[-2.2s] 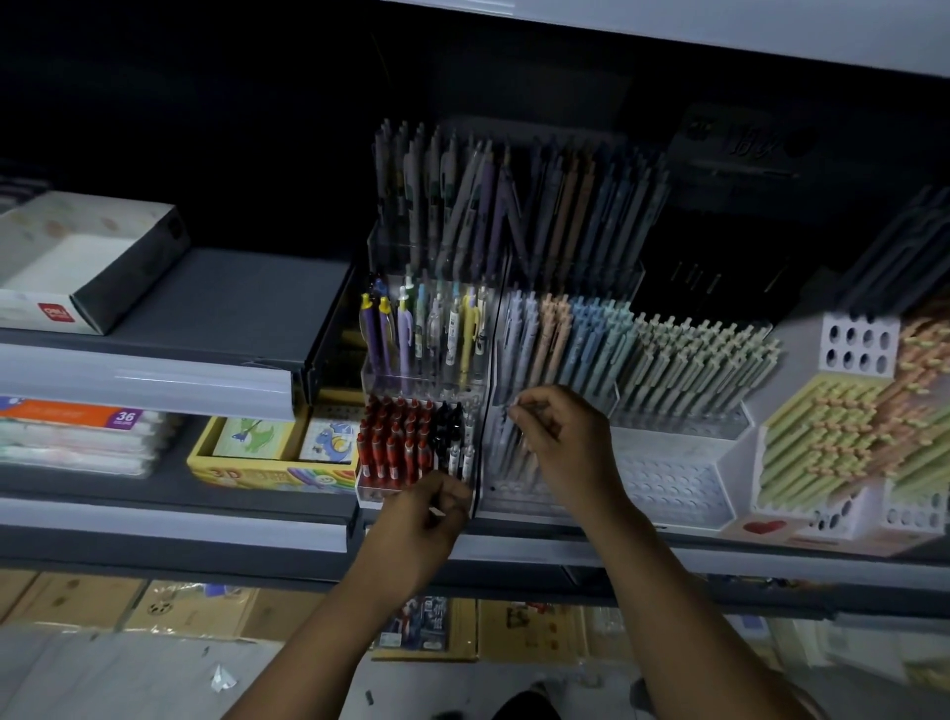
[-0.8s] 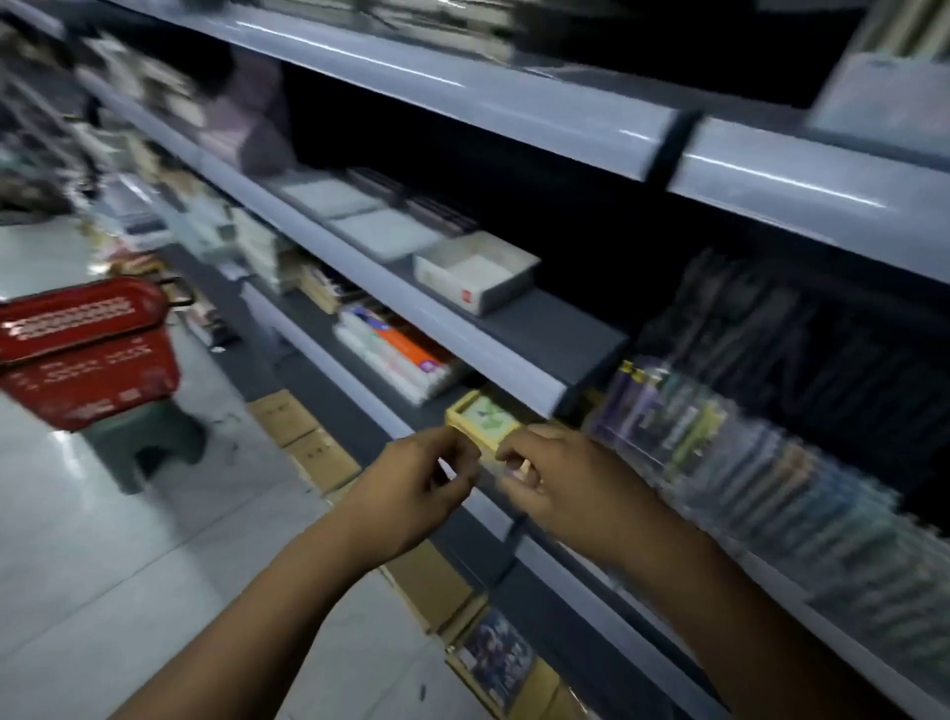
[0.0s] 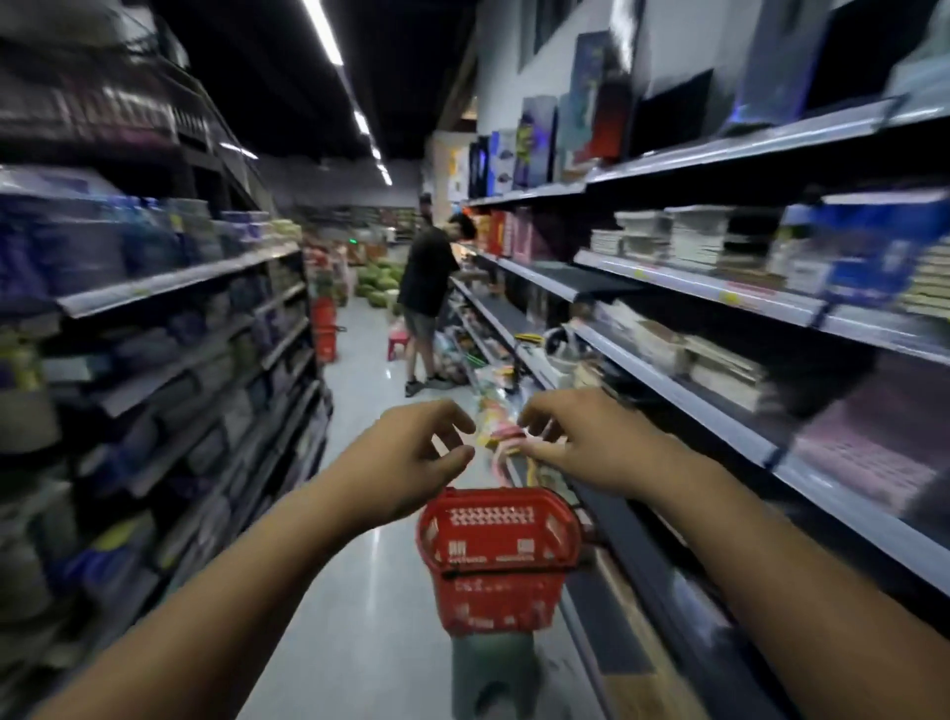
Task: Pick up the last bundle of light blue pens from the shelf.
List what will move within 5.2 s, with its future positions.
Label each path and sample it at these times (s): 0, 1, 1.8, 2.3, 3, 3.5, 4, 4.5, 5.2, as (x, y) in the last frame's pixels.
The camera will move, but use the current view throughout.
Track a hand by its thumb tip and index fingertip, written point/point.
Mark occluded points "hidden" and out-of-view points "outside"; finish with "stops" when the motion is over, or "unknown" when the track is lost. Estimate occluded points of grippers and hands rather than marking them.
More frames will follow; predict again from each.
left hand: (475, 447)/(475, 431) (349, 256)/(351, 255) (405, 249)/(405, 248) (459, 252)/(462, 251) (534, 259)/(536, 258) (551, 266)/(558, 265) (552, 267)/(560, 264) (550, 269)/(560, 265) (555, 262)/(554, 259)
right hand: (512, 442)/(519, 430) (361, 257)/(364, 254) (414, 252)/(417, 249) (467, 253)/(471, 251) (546, 257)/(548, 257) (562, 265)/(560, 265) (564, 266)/(557, 267) (564, 264)/(556, 267) (565, 258)/(562, 258)

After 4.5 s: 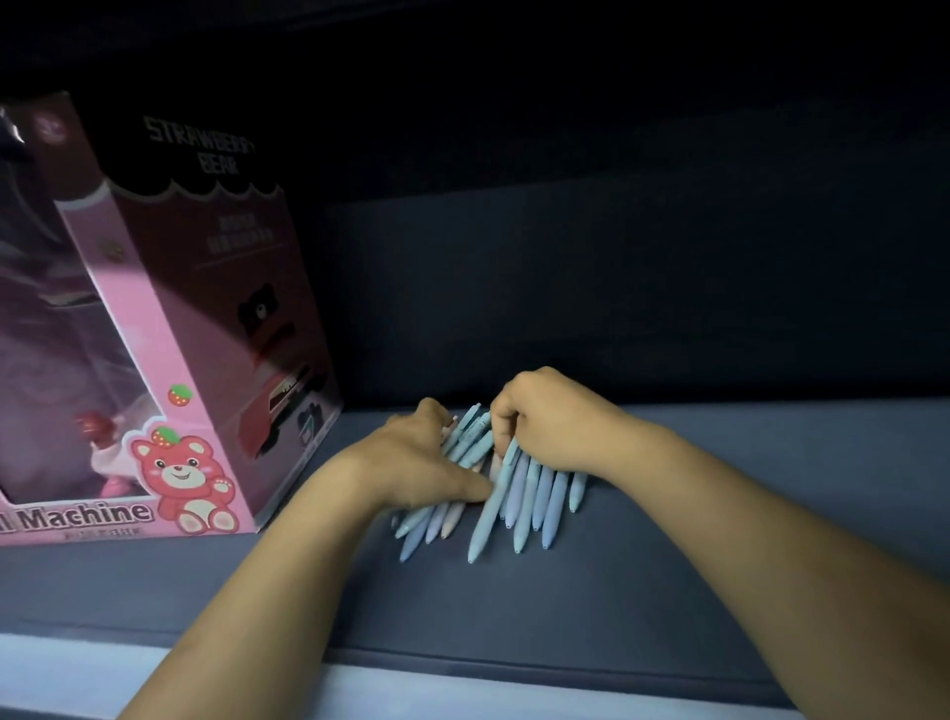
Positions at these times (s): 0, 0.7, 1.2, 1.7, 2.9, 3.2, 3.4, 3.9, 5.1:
bundle of pastel pens: (445, 475) (400, 410) (374, 392) (403, 412) (429, 382) (422, 380) (425, 366) (541, 384) hidden
left hand: (494, 488)/(459, 424) (435, 426)/(412, 413) (394, 380)/(418, 369) (446, 446)/(450, 439) (464, 433)/(459, 414) (468, 434)/(450, 424) (459, 430)/(431, 417) (626, 532)/(577, 541) unknown
right hand: (535, 416)/(508, 456) (497, 384)/(476, 391) (311, 377)/(337, 372) (348, 398)/(372, 387) (389, 340)/(405, 353) (382, 358)/(391, 362) (379, 357)/(397, 352) (859, 595)/(898, 511) unknown

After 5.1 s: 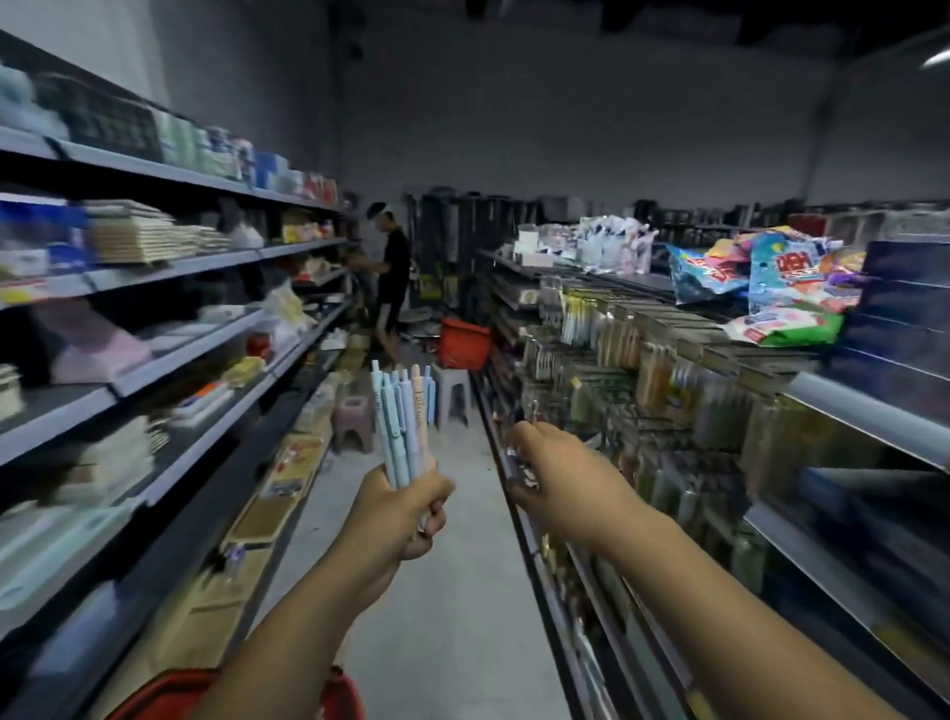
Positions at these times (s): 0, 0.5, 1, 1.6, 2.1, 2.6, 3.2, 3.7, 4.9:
bundle of pastel pens: (405, 442) (453, 347) (404, 322) (372, 300) (336, 301) (299, 300) (283, 311) (280, 322) (272, 323)
blue pen: hidden hidden hidden hidden hidden (308, 293) (285, 305) (277, 316) (264, 336)
left hand: (452, 486)/(427, 485) (476, 360)/(468, 366) (419, 331)/(418, 333) (382, 305)/(384, 306) (345, 303)/(345, 305) (308, 298)/(311, 308) (289, 311)/(295, 314) (284, 320)/(291, 324) (277, 322)/(284, 324)
right hand: (506, 473)/(509, 437) (498, 369)/(499, 354) (434, 331)/(434, 324) (392, 307)/(392, 304) (353, 306)/(348, 302) (307, 295)/(313, 297) (285, 305)/(288, 307) (278, 318)/(281, 319) (268, 337)/(266, 338)

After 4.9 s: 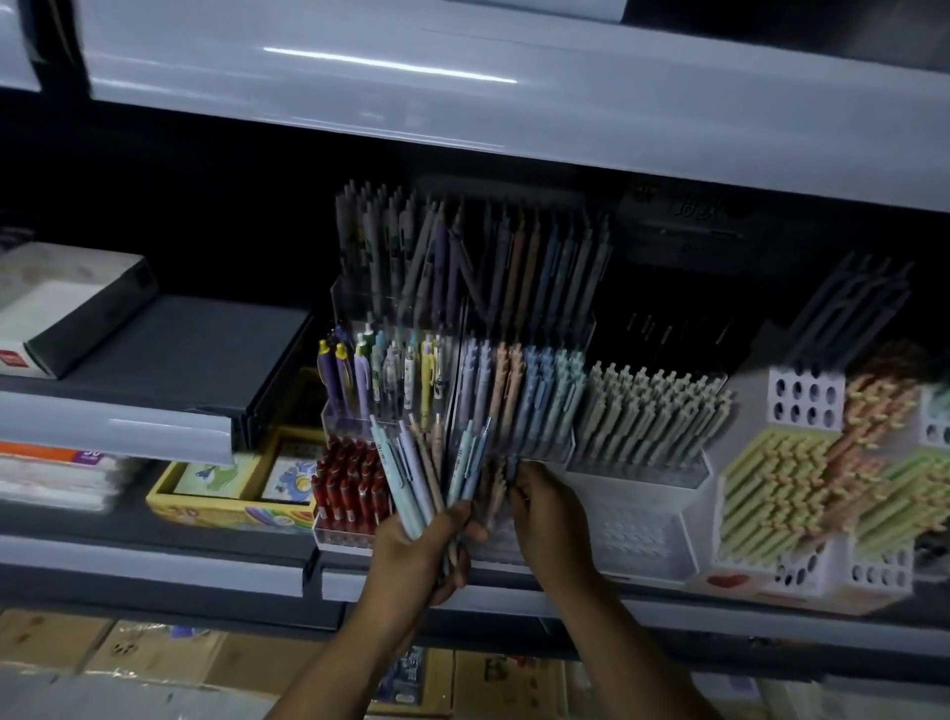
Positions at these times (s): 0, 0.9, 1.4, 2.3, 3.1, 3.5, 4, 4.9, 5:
bundle of pastel pens: (426, 487) (434, 500) (418, 499) (407, 499) (414, 502) (406, 502) (395, 508) (416, 503) (408, 501)
blue pen: hidden (498, 475) (572, 446) (523, 483) hidden hidden hidden hidden hidden
light blue pen: hidden hidden hidden hidden (533, 476) (564, 469) (531, 485) hidden hidden
pale pink pen: hidden hidden hidden hidden (460, 476) (470, 480) (453, 478) (493, 489) (505, 490)
left hand: (460, 501)/(477, 539) (479, 517)/(490, 564) (458, 514)/(479, 542) (449, 513)/(463, 549) (453, 519)/(475, 536) (449, 517)/(471, 546) (441, 518)/(454, 536) (460, 520)/(479, 538) (453, 521)/(467, 537)
right hand: (513, 487)/(509, 480) (493, 484)/(492, 504) (561, 457)/(562, 468) (523, 493)/(530, 508) (552, 460)/(542, 470) (558, 470)/(566, 489) (532, 494)/(532, 494) (501, 481)/(490, 498) (526, 469)/(514, 482)

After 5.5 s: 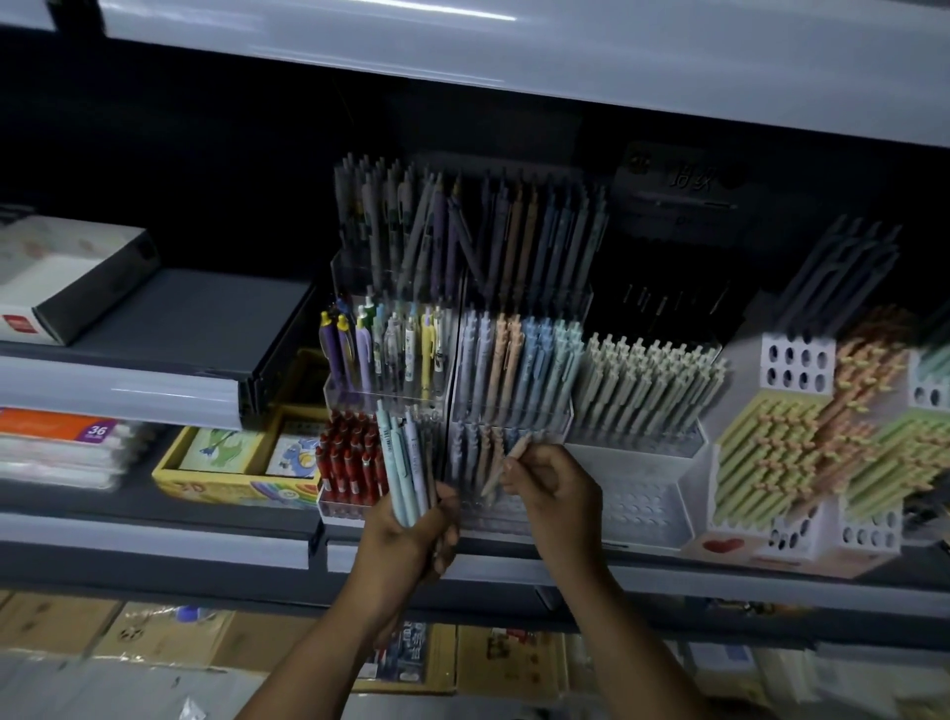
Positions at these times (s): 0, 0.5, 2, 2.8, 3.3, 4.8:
bundle of pastel pens: (407, 475) (398, 480) (432, 468) (409, 472) (427, 470) (404, 481)
pale pink pen: hidden hidden (493, 457) (503, 474) (498, 486) hidden
left hand: (454, 494)/(449, 511) (440, 504)/(439, 516) (473, 493)/(476, 521) (440, 483)/(427, 522) (451, 482)/(448, 528) (430, 494)/(436, 530)
right hand: (510, 463)/(510, 471) (484, 477)/(492, 496) (498, 459)/(485, 470) (505, 467)/(507, 473) (493, 488)/(501, 493) (521, 416)/(519, 415)

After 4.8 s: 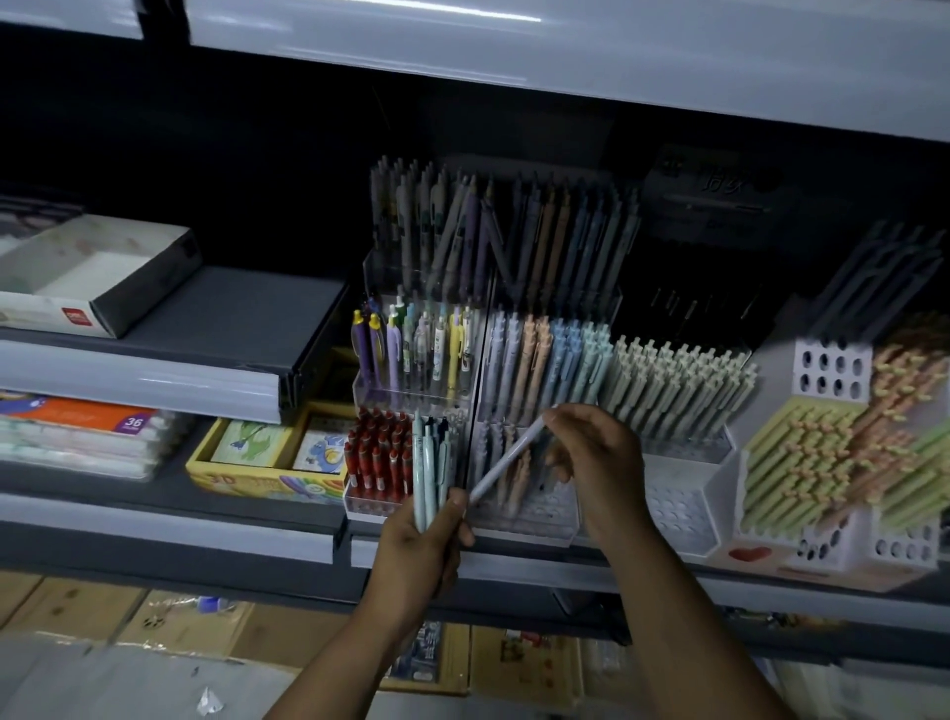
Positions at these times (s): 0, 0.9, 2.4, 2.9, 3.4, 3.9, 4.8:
bundle of pastel pens: (432, 478) (425, 480) (505, 508) (480, 482) (477, 484) (481, 491) (492, 482)
light blue pen: hidden hidden (551, 447) (577, 448) (576, 453) (560, 462) hidden
left hand: (458, 491)/(463, 527) (449, 491)/(436, 521) (519, 526)/(507, 539) (493, 502)/(485, 519) (490, 506)/(483, 519) (495, 509)/(483, 527) (489, 485)/(493, 527)
right hand: (549, 416)/(547, 415) (497, 448)/(502, 448) (592, 406)/(588, 410) (598, 418)/(603, 431) (597, 420)/(602, 442) (572, 459)/(572, 460) (544, 464)/(546, 471)

